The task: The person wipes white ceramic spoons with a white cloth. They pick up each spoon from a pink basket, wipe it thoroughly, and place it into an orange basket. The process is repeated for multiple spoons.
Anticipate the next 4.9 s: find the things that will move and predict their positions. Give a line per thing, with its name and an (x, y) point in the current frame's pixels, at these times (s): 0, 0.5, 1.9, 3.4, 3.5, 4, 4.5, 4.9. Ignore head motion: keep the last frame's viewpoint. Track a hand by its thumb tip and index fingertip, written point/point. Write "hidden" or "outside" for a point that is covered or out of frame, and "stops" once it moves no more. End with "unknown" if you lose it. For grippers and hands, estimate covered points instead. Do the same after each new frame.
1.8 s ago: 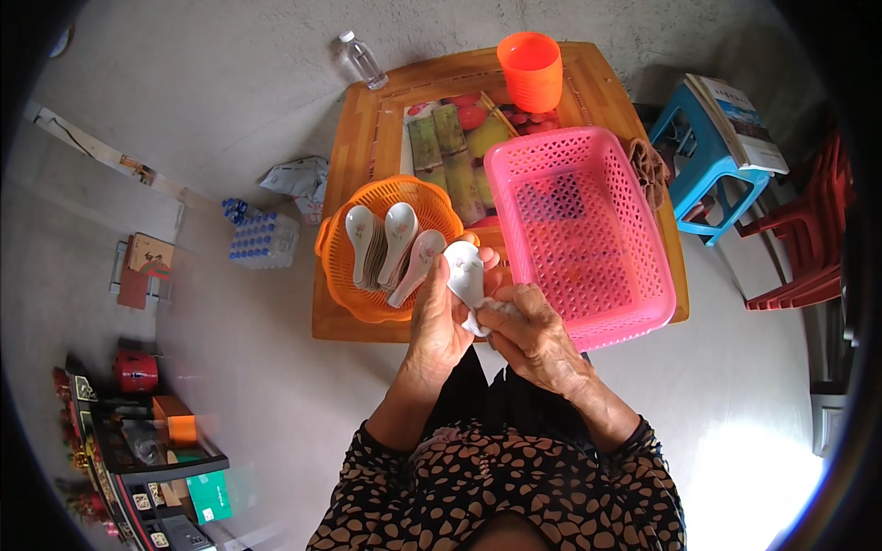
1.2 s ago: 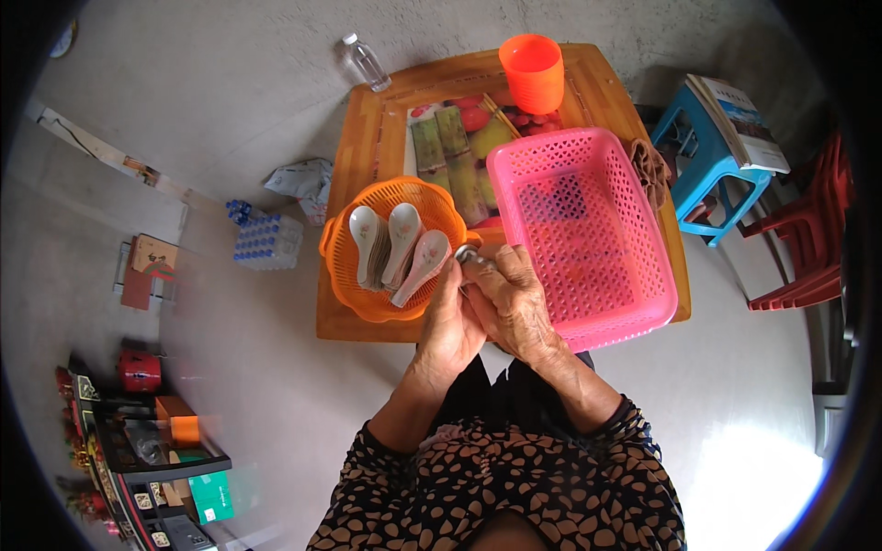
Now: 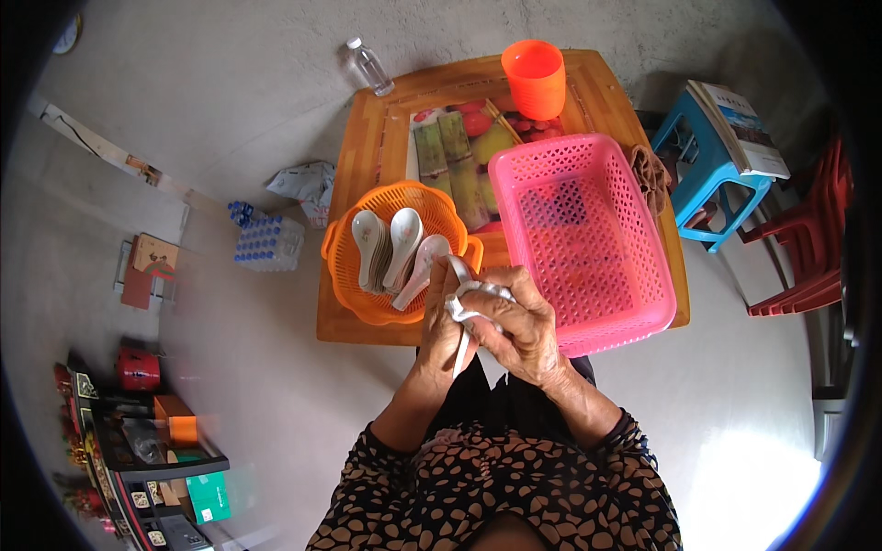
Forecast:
white ceramic spoon: (463, 310) (463, 322) (458, 264) (464, 266) (466, 267) (473, 277) (471, 266) (463, 264)
white cloth: (474, 298) (469, 286) (487, 267) (488, 281) (489, 283) (487, 236) (467, 272) (480, 239)
left hand: (449, 277)/(465, 265) (453, 280)/(473, 266) (475, 279)/(464, 253) (443, 285)/(466, 255) (447, 289)/(467, 259) (460, 301)/(485, 287) (424, 288)/(467, 264) (452, 277)/(473, 252)
right hand: (471, 320)/(465, 301) (467, 312)/(458, 286) (490, 300)/(498, 272) (470, 319)/(483, 265) (472, 318)/(480, 268) (482, 272)/(477, 236) (466, 311)/(457, 273) (485, 262)/(482, 229)

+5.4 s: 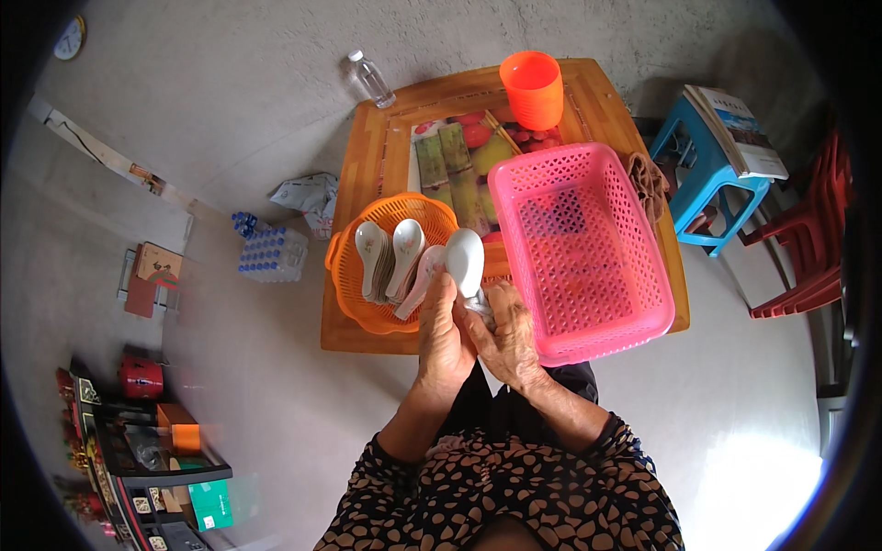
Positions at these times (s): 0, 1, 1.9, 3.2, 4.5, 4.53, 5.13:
white ceramic spoon: (467, 277) (458, 313) (456, 312) (464, 291) (467, 313) stops
white cloth: (480, 306) (469, 267) (472, 290) (475, 277) (506, 252) (503, 253) (487, 267)
left hand: (443, 277)/(453, 254) (439, 284)/(467, 257) (433, 285)/(460, 267) (444, 288)/(477, 270) (436, 288)/(468, 264) (436, 288)/(470, 265) (459, 293)/(469, 286)
right hand: (466, 316)/(478, 297) (471, 301)/(463, 271) (476, 320)/(461, 294) (472, 315)/(471, 278) (493, 286)/(491, 263) (488, 290)/(485, 266) (484, 277)/(488, 252)

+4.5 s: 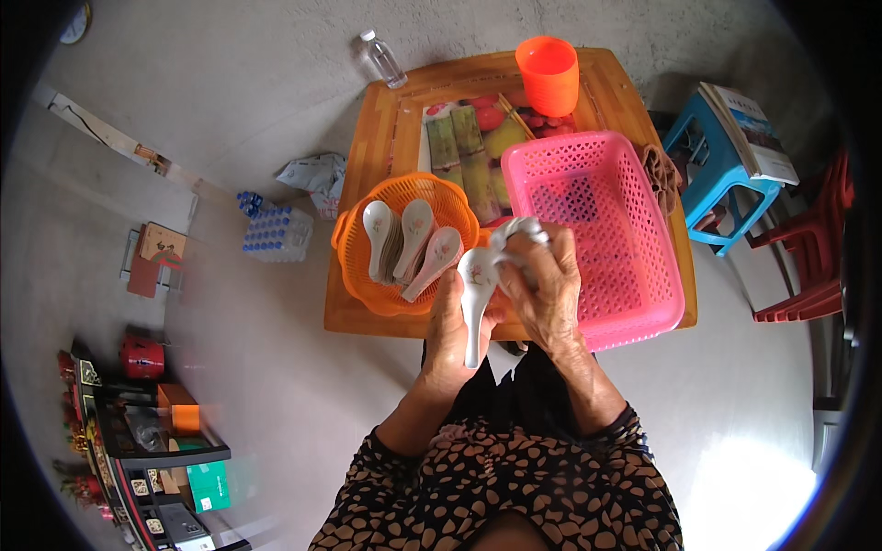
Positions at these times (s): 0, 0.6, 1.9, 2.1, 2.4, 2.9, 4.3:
white ceramic spoon: (475, 296) (477, 300) (460, 281) (453, 277) (460, 254) (455, 256) (477, 277)
white cloth: (517, 237) (500, 251) (488, 313) (487, 319) (499, 303) (486, 285) (500, 267)
left hand: (447, 270)/(482, 248) (471, 276)/(480, 269) (429, 248)/(451, 230) (419, 244)/(446, 229) (469, 268)/(486, 259) (454, 271)/(484, 283) (474, 256)/(463, 230)
right hand: (500, 275)/(498, 249) (496, 261)/(501, 236) (469, 312)/(468, 305) (469, 319)/(467, 314) (481, 301)/(473, 297) (480, 299)/(485, 259) (489, 267)/(490, 249)

